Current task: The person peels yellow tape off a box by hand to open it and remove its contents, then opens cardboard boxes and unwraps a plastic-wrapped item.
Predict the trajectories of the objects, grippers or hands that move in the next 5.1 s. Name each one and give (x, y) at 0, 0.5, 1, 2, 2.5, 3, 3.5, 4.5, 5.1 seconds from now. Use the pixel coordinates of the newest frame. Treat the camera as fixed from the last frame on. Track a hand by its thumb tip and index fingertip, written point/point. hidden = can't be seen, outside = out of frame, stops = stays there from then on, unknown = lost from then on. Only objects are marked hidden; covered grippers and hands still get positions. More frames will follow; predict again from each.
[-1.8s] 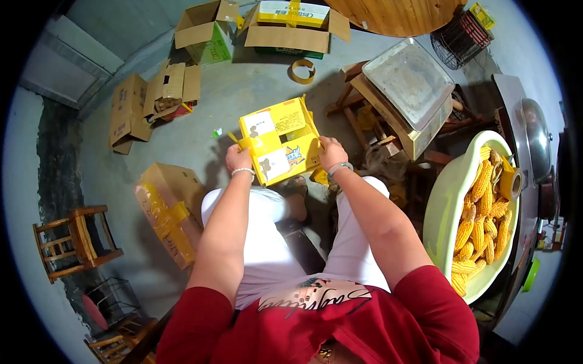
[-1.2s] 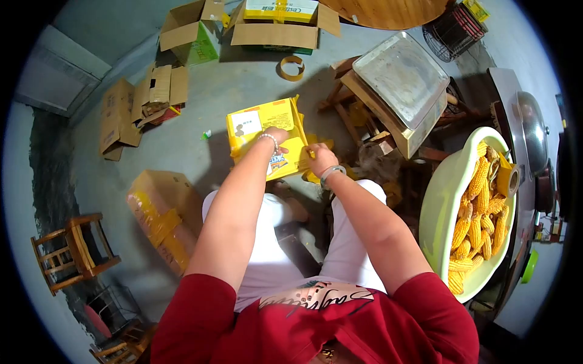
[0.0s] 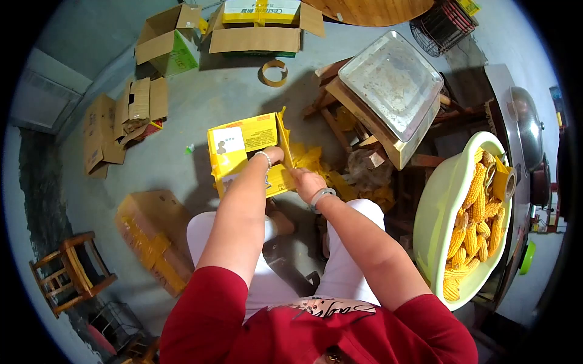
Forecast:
left hand: (281, 157)/(280, 160) (274, 151)/(270, 146) (271, 154)/(267, 145) (240, 152)/(233, 136) (245, 163)/(244, 148) (253, 167)/(247, 148) (246, 170)/(244, 157) (237, 182)/(236, 175) (246, 165)/(244, 164)
right hand: (297, 180)/(293, 173) (299, 179)/(294, 161) (290, 165)/(290, 156) (290, 159)/(292, 142) (263, 185)/(268, 155) (262, 192)/(262, 167) (267, 199)/(263, 170) (265, 200)/(258, 175) (273, 199)/(263, 179)

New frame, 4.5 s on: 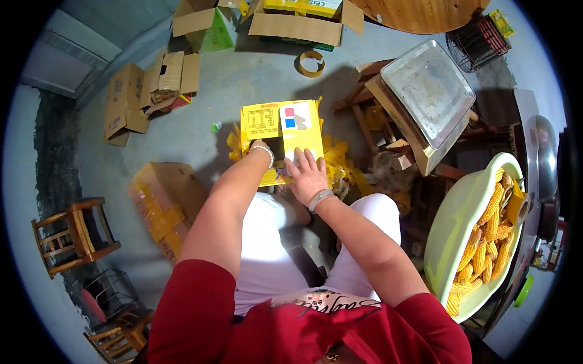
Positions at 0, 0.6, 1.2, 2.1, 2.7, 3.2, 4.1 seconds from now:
left hand: (264, 165)/(263, 158) (277, 148)/(274, 147) (262, 157)/(261, 152) (241, 183)/(231, 168) (280, 168)/(283, 158) (278, 170)/(280, 148) (285, 175)/(286, 166)
right hand: (292, 186)/(289, 160) (300, 185)/(294, 164) (314, 173)/(309, 150) (328, 161)/(340, 132) (300, 169)/(296, 149) (290, 174)/(287, 154) (301, 161)/(321, 147)

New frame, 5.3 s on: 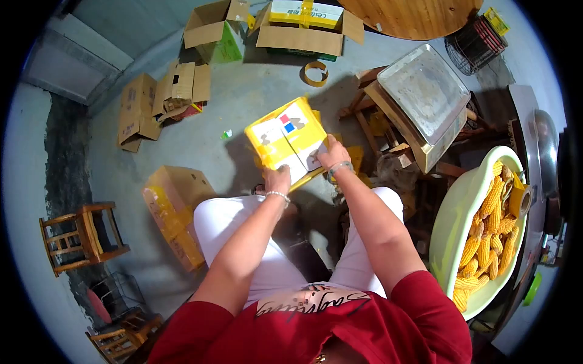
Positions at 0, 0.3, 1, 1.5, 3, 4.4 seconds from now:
yellow cardboard box: (289, 143) (286, 157) (295, 160) (291, 158) stops
narrow yellow tape scrap: hidden hidden hidden hidden (247, 182) (240, 160)
flat yellow tape strip: hidden hidden hidden hidden (263, 162) (239, 145)
left hand: (286, 166)/(272, 166) (302, 186)/(289, 187) (270, 160)/(254, 148) (284, 179)/(275, 173) (247, 166)/(250, 163) (237, 173)/(242, 171)
right hand: (318, 155)/(329, 136) (316, 157)/(319, 134) (327, 150)/(328, 131) (323, 154)/(330, 142) (326, 162)/(330, 146) (262, 156)/(259, 153)

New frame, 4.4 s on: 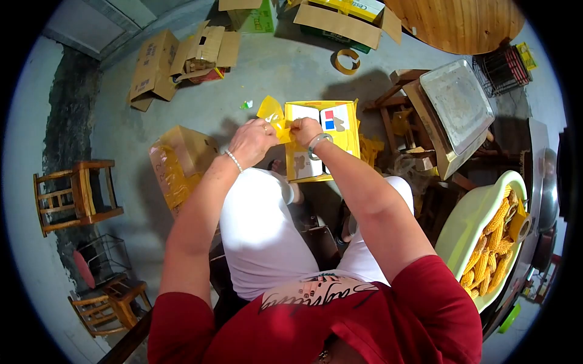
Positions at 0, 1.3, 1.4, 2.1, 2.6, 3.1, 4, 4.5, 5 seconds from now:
narrow yellow tape scrap: (276, 130) (192, 129) (208, 143) (263, 161) (265, 163) (279, 162) hidden hidden hidden
flat yellow tape strip: (273, 115) (273, 123) (278, 122) (283, 121) (283, 118) (292, 123) (318, 108) stops
left hand: (270, 143)/(276, 143) (162, 144)/(166, 140) (180, 147)/(183, 144) (284, 139)/(277, 136) (286, 131)/(283, 132) (289, 132)/(283, 133) (322, 127)/(313, 123) (317, 110)/(313, 107) (326, 112)/(323, 107)
right hand: (294, 132)/(290, 128) (304, 128)/(297, 125) (305, 129)/(298, 127) (299, 133)/(298, 129) (298, 126)/(297, 128) (307, 113)/(304, 110) (328, 111)/(324, 109) (334, 100)/(330, 100) (334, 111)/(330, 103)

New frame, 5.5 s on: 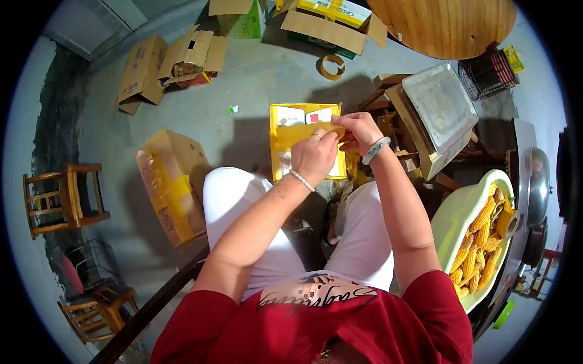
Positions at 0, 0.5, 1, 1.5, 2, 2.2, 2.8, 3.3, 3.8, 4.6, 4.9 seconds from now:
narrow yellow tape scrap: hidden hidden (281, 175) (277, 193) (276, 193) (275, 193) hidden hidden hidden hidden hidden
flat yellow tape strip: (305, 134) (323, 134) (327, 130) (328, 132) (328, 133) (325, 134) (333, 128) (332, 128) (326, 130) (323, 127) (322, 125)
left hand: (335, 142)/(333, 137) (299, 147)/(295, 141) (286, 146)/(273, 139) (286, 155)/(273, 142) (286, 155)/(274, 142) (285, 153)/(273, 140) (338, 153)/(340, 142) (345, 155)/(345, 146) (341, 154)/(339, 151) stops
right hand: (333, 116)/(334, 125) (351, 126)/(350, 119) (356, 127)/(354, 125) (352, 132)/(352, 131) (352, 136)/(352, 136) (351, 134)/(351, 134) (354, 132)/(355, 130) (353, 133)/(352, 131) (340, 143)/(337, 137) (355, 136)/(354, 124) (344, 131)/(344, 122)

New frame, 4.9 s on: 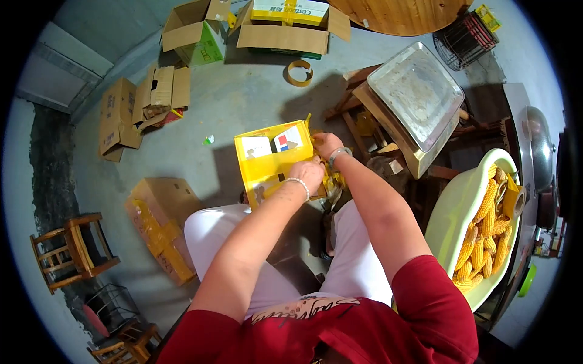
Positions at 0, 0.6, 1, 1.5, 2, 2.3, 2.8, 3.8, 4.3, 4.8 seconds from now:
yellow cardboard box: (278, 162) (278, 161) (277, 162) (277, 165) (276, 166) (276, 171) (280, 175) stops
flat yellow tape strip: (272, 164) (276, 158) (273, 161) (271, 171) (266, 175) (270, 183) (278, 198) stops
wide crumpled yellow tape strip: (315, 139) (317, 140) (323, 130) (339, 129) (391, 75) (364, 99) (356, 141) (304, 128) (291, 128) (295, 126)
left hand: (316, 174)/(317, 169) (321, 174)/(317, 172) (323, 175)/(316, 172) (325, 175)/(316, 171) (331, 171)/(320, 168) (339, 172)/(333, 180) (345, 163)/(349, 167) (311, 143)/(307, 137) (309, 145)/(304, 139) (301, 140)/(301, 141)
right hand: (317, 145)/(315, 135) (327, 135)/(327, 133) (341, 129)/(341, 130) (373, 121)/(372, 120) (415, 73)/(410, 69) (381, 104)/(384, 94) (369, 150)/(370, 129) (350, 144)/(349, 140) (330, 162)/(338, 144) (339, 155)/(337, 151)

